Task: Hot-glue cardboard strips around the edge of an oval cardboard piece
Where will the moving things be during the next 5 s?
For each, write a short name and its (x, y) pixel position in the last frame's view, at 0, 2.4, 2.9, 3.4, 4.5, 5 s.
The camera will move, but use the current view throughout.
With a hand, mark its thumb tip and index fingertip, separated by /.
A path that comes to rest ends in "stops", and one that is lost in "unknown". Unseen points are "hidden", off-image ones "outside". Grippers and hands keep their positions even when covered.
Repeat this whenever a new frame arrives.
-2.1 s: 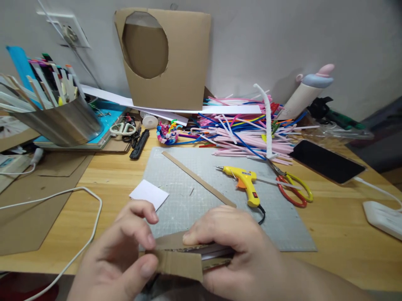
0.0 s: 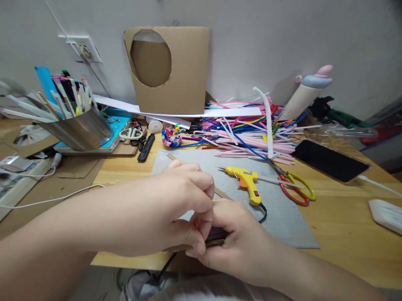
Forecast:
oval cardboard case with edge strip: (204, 238) (188, 240) (187, 243) (193, 241) (195, 239) (197, 248)
right hand: (193, 246)/(201, 257) (199, 266)/(188, 255) (180, 267)/(187, 254) (192, 257)/(186, 260) (192, 251)/(191, 262) (194, 258)/(193, 251)

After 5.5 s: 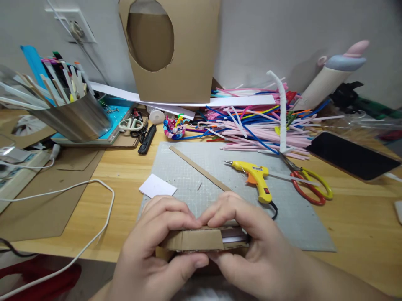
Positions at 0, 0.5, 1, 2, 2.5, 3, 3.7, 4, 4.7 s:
oval cardboard case with edge strip: (204, 240) (198, 239) (195, 244) (198, 246) (195, 247) (193, 248) (194, 251) (197, 251) (196, 248)
left hand: (209, 250)/(200, 229) (211, 244)/(199, 230) (215, 247)/(202, 238) (201, 240)/(201, 242) (200, 249)/(194, 248) (201, 251)/(190, 245) (189, 250)/(189, 244) (187, 249)/(187, 244) (191, 244)/(191, 242)
right hand: (217, 247)/(210, 238) (217, 250)/(198, 248) (217, 259)/(196, 257) outside/(188, 262) (214, 262)/(191, 265) (211, 262)/(192, 263) (200, 275)/(191, 242) (219, 284)/(219, 248) (210, 255)/(219, 250)

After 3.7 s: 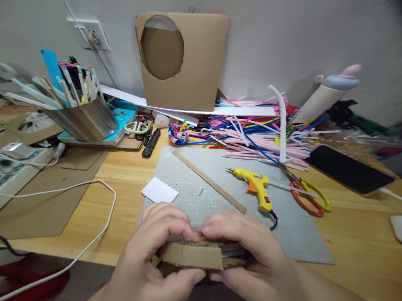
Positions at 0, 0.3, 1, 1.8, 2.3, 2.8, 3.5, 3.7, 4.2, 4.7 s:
oval cardboard case with edge strip: (201, 253) (204, 253) (203, 250) (214, 257) (213, 255) (213, 255) (212, 252) (209, 254) (205, 252) (205, 254)
left hand: (194, 253)/(195, 246) (192, 252)/(194, 246) (196, 247)/(198, 244) (208, 261)/(211, 258) (206, 256)/(211, 257) (221, 256)/(211, 247) (206, 254)/(210, 253) (203, 255)/(207, 252) (218, 284)/(203, 252) (203, 263)/(195, 268)
right hand: (207, 276)/(200, 243) (226, 284)/(226, 250) (217, 256)/(226, 252) (228, 255)/(239, 270) (227, 245)/(238, 260) (225, 245)/(247, 262) (226, 275)/(227, 238) (218, 285)/(212, 258) (213, 279)/(211, 253) (211, 282)/(213, 257)

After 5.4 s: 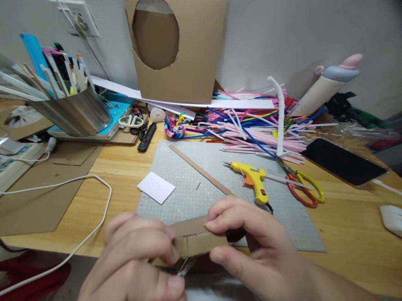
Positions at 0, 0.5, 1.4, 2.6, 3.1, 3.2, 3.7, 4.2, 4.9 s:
oval cardboard case with edge strip: (199, 239) (198, 232) (200, 229) stops
left hand: (175, 267)/(171, 294) (173, 252)/(182, 258) (186, 237)/(189, 237) (189, 242)/(197, 246) unknown
right hand: (207, 254)/(210, 237) (210, 238)/(211, 226) (210, 239)/(212, 226) (210, 235)/(213, 224) (211, 228)/(215, 217) (214, 227)/(216, 217) (214, 230)/(218, 219) stops

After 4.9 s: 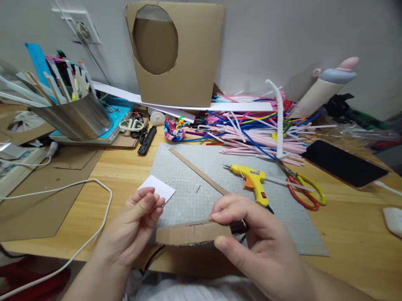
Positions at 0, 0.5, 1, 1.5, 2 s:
left hand: (152, 199)/(149, 191) (140, 172)/(140, 168) (150, 175)/(155, 177) (163, 223)/(163, 195) (184, 239)/(208, 239)
right hand: (212, 236)/(214, 225) (214, 236)/(217, 226) (215, 240)/(218, 230) (213, 247)/(214, 236) (220, 246)/(217, 230)

